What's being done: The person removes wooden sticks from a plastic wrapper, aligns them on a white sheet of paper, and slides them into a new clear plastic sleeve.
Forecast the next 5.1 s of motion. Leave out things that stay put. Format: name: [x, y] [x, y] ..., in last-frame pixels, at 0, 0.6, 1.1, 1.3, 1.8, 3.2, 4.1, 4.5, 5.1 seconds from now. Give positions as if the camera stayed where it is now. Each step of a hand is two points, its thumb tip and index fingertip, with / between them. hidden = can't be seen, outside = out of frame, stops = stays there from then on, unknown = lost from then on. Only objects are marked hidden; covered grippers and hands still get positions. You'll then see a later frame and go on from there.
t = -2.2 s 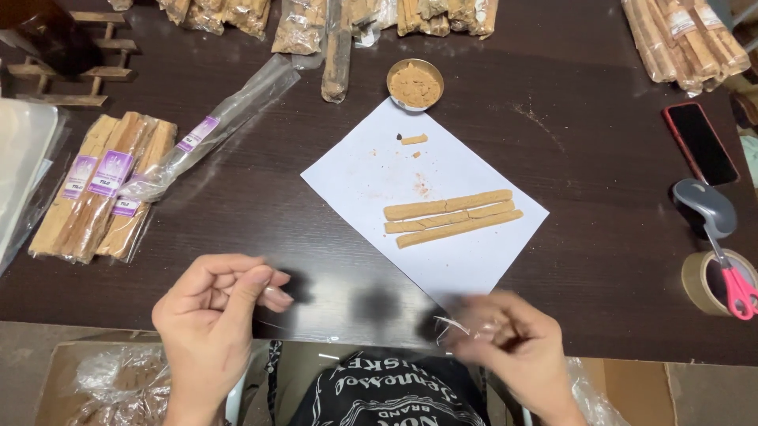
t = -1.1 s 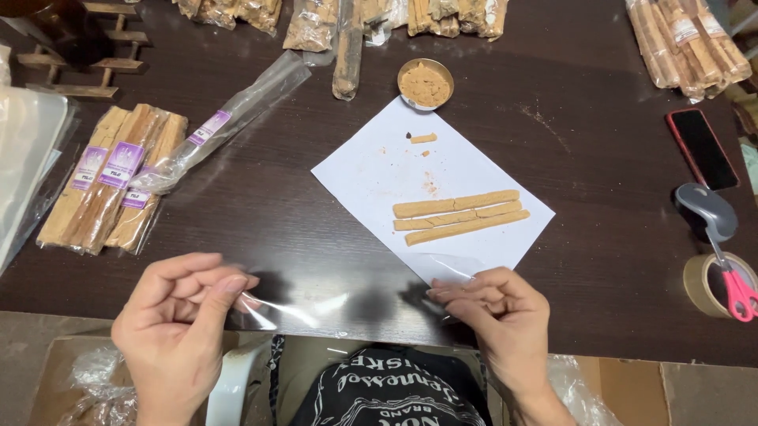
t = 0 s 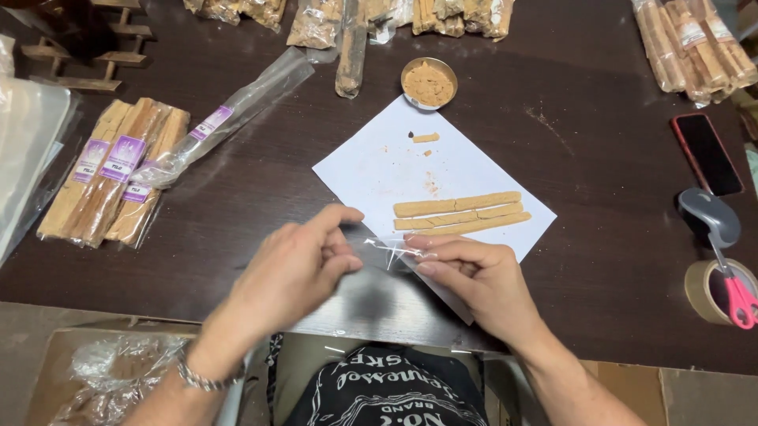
clear plastic sleeve: [322, 270] [321, 251] [319, 239] [332, 225] [328, 221] [340, 230] [336, 246] [334, 249] [345, 246]
bunch of three tan sticks: [459, 215] [461, 213] [464, 210] [466, 211] [469, 213] [475, 218] stops
left hand: [358, 263]/[361, 225] [341, 232]/[353, 197] [343, 233]/[345, 192] [381, 229]/[387, 222] [383, 198]/[384, 212] [388, 216]/[369, 236] [387, 249]/[377, 252] [384, 249]/[377, 250] [396, 252]/[395, 257]
right hand: [422, 270]/[413, 261] [447, 230]/[440, 190] [431, 240]/[420, 193] [431, 241]/[419, 194] [435, 241]/[424, 187] [437, 241]/[425, 197] [436, 247]/[423, 216] [436, 248]/[423, 224] [437, 250]/[424, 227]

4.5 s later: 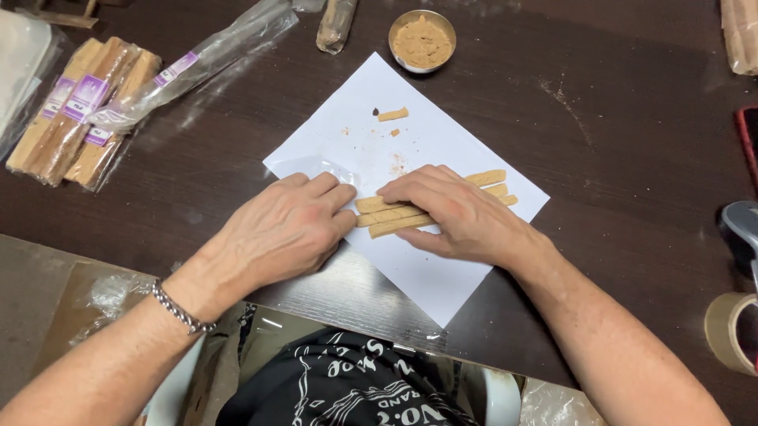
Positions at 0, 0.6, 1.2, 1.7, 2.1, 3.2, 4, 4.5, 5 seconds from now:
clear plastic sleeve: [284, 218] [295, 216] [296, 216] [294, 208] [285, 213] [279, 201] stops
bunch of three tan sticks: [435, 204] [435, 205] [436, 202] [432, 200] [427, 199] [420, 200] stops
left hand: [340, 225]/[336, 225] [349, 230]/[353, 235] [342, 230]/[340, 237] [341, 228]/[341, 227] [343, 230]/[332, 238] [338, 207]/[319, 230] [317, 168]/[317, 156] [331, 158]/[349, 150] [347, 163]/[349, 148]
right hand: [396, 232]/[382, 202] [396, 234]/[382, 207] [394, 230]/[387, 206] [386, 226]/[380, 198] [380, 224]/[359, 205] [368, 217]/[354, 205] [359, 212]/[352, 200] stops

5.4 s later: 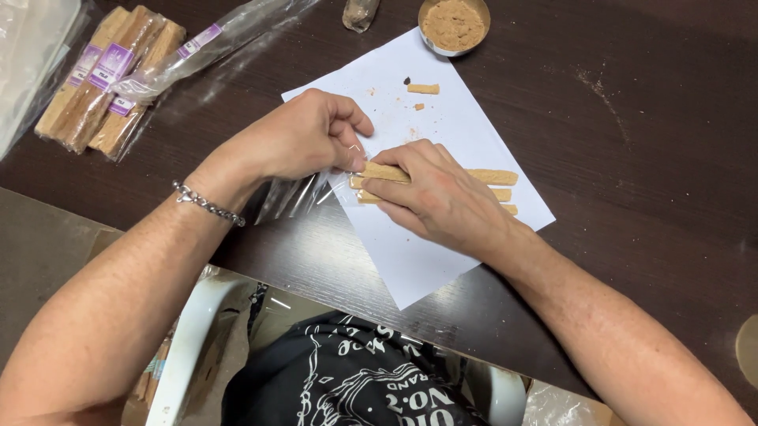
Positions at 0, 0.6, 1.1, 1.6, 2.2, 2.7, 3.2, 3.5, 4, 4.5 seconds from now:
left hand: [361, 168]/[370, 143] [360, 149]/[368, 131] [369, 154]/[377, 131] [373, 145]/[370, 115] [347, 193]/[345, 175] [350, 186]/[351, 173] [341, 175]/[351, 179] [335, 171]/[343, 188] [347, 183]/[346, 189] [349, 183]/[343, 190]
right hand: [376, 199]/[365, 184] [381, 201]/[382, 189] [380, 202]/[382, 188] [384, 204]/[392, 178] [379, 205]/[372, 152] [379, 204]/[384, 162] [381, 203]/[376, 165] [376, 204]/[360, 163] [376, 204]/[363, 152] [379, 203]/[358, 148]

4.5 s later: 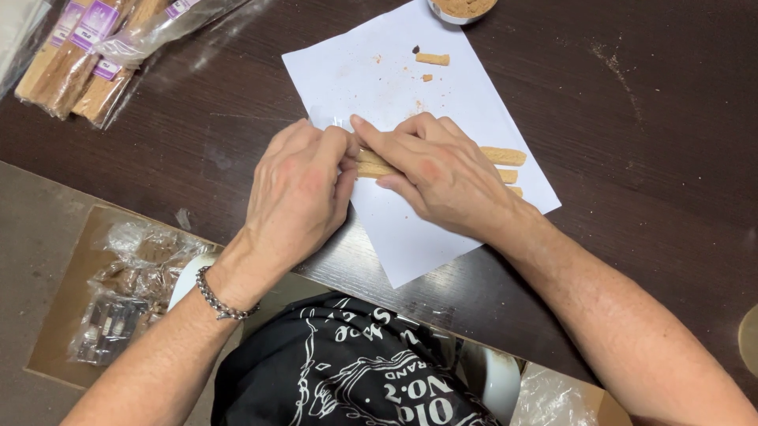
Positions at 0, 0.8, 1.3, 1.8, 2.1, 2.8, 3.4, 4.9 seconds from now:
clear plastic sleeve: [284, 151] [286, 154] [283, 162] [264, 159] [262, 165] [266, 162] [275, 167] [276, 176]
left hand: [348, 158]/[342, 164] [361, 174]/[351, 168] [330, 140]/[339, 111] [310, 125]/[312, 94] [320, 144]/[317, 107] [325, 142]/[334, 102] [312, 137]/[347, 109] [303, 175]/[281, 141]
right hand: [379, 180]/[359, 121] [372, 172]/[356, 125] [374, 179]/[374, 101] [377, 181]/[375, 105] [378, 180]/[374, 110] [378, 181]/[376, 119] [379, 182]/[376, 121] [358, 253]/[368, 169]

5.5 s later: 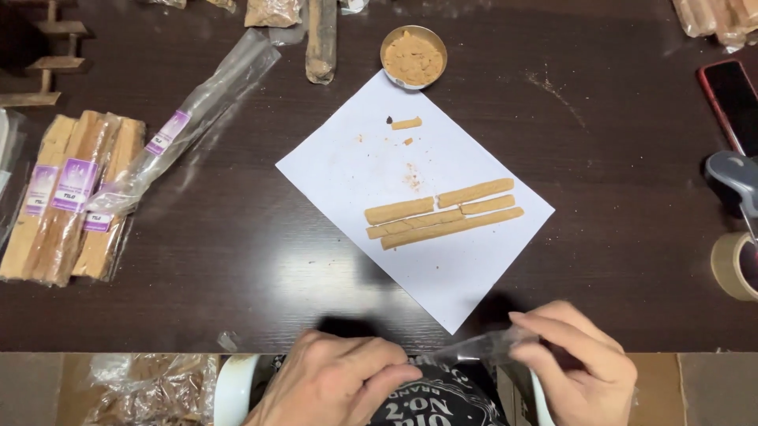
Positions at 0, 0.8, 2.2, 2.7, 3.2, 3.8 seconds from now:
clear plastic sleeve: [456, 353] [452, 359] [456, 341] [454, 354] [421, 356] [314, 291]
left hand: [417, 371]/[399, 370] [411, 380]/[390, 376] [458, 353]/[431, 362] [456, 367]/[433, 369] [421, 378]/[390, 379] [383, 315]/[355, 283]
right hand: [510, 338]/[510, 320] [512, 350]/[510, 322] [484, 331]/[467, 318] [485, 358]/[475, 352] [489, 345]/[480, 340] [390, 276]/[376, 261]

